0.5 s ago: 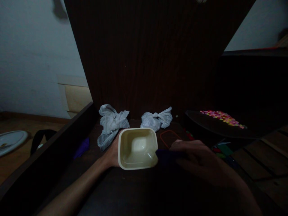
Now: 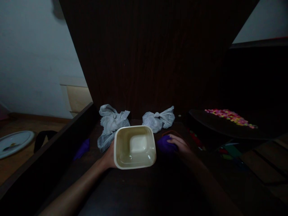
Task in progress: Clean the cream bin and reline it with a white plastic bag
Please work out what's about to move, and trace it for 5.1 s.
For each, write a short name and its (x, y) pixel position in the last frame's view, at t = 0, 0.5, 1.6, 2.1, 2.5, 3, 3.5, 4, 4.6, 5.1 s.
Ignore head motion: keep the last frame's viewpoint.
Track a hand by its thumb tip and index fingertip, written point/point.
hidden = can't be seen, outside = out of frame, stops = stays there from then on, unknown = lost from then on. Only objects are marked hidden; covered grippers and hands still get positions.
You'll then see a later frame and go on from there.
purple cleaning cloth: (166, 145) (158, 151) (156, 155) (156, 154) (156, 156) (156, 157) (152, 193) (97, 174) (85, 162) (78, 155)
right hand: (167, 140)/(165, 139) (162, 146)/(161, 147) (155, 152)/(156, 139) (157, 152)/(158, 138) (158, 151)/(158, 139) (159, 151)/(157, 139) (155, 182)/(152, 165) (139, 188)/(137, 178) (148, 195)/(141, 194) (147, 194)/(142, 191)

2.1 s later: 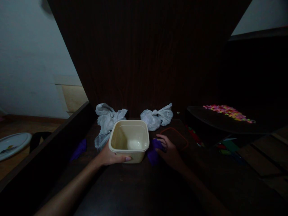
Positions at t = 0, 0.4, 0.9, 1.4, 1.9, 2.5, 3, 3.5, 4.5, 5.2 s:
purple cleaning cloth: (154, 152) (155, 154) (155, 155) (151, 192) (94, 174) (81, 165) (72, 159) stops
white plastic bag: (108, 122) (108, 122) (108, 122) (108, 122) (108, 122) (108, 122) (109, 118) (104, 117) (85, 112) (114, 110)
left hand: (131, 158)/(130, 134) (131, 158)/(130, 134) (134, 155)/(130, 136) (108, 168)/(110, 155) (88, 171)/(92, 164) (73, 149)/(84, 139) (111, 139)/(114, 132) (95, 113)/(98, 111) (39, 40)/(44, 37) (98, 101)/(103, 99)
right hand: (156, 150)/(156, 136) (156, 149)/(156, 137) (157, 149)/(156, 137) (153, 181)/(151, 164) (137, 187)/(135, 177) (146, 193)/(140, 193) (146, 192)/(141, 190) (151, 175)/(149, 173) (109, 109)/(113, 111) (130, 71)/(129, 75)

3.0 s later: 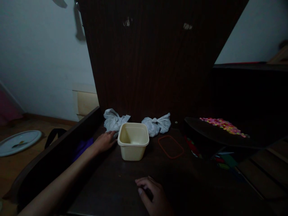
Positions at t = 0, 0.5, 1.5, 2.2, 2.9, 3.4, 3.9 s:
white plastic bag: (114, 122) (111, 120) (101, 114) (120, 115) (122, 118) (118, 116) (126, 129)
left hand: (114, 140)/(117, 135) (105, 116)/(106, 115) (87, 71)/(89, 69) (110, 106)/(112, 105) (105, 122)/(106, 120) unknown
right hand: (140, 190)/(136, 188) (145, 170)/(144, 171) (116, 113)/(120, 115) (135, 87)/(134, 90) (140, 95)/(134, 95) (150, 91)/(139, 95) (165, 102)/(157, 99)

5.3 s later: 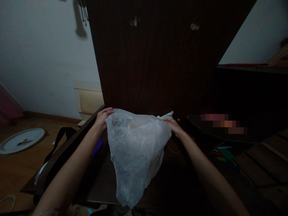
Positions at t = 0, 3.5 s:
left hand: (114, 112)/(112, 108) (134, 153)/(127, 122)
right hand: (163, 121)/(162, 121) (142, 145)/(138, 144)

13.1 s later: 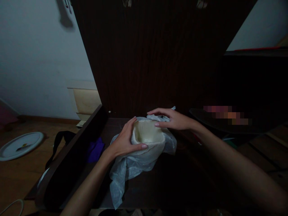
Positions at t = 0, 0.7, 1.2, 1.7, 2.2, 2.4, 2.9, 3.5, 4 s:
white plastic bag: (140, 153) (142, 151) (143, 145) (145, 145) (144, 148) (144, 148) (143, 149) (143, 149) (140, 148)
left hand: (146, 146)/(138, 118) (129, 154)/(131, 124) (131, 134)/(136, 119) (139, 136)/(140, 118) (140, 140)/(142, 131) (140, 140)/(140, 131) (139, 144)/(142, 135) (129, 162)/(129, 161) (136, 167)/(137, 169)
right hand: (155, 125)/(147, 115) (160, 154)/(155, 117) (160, 151)/(150, 122) (162, 149)/(152, 116) (156, 142)/(148, 128) (158, 140)/(158, 123) (158, 162)/(154, 160) (164, 156)/(157, 157) (169, 158)/(157, 156)

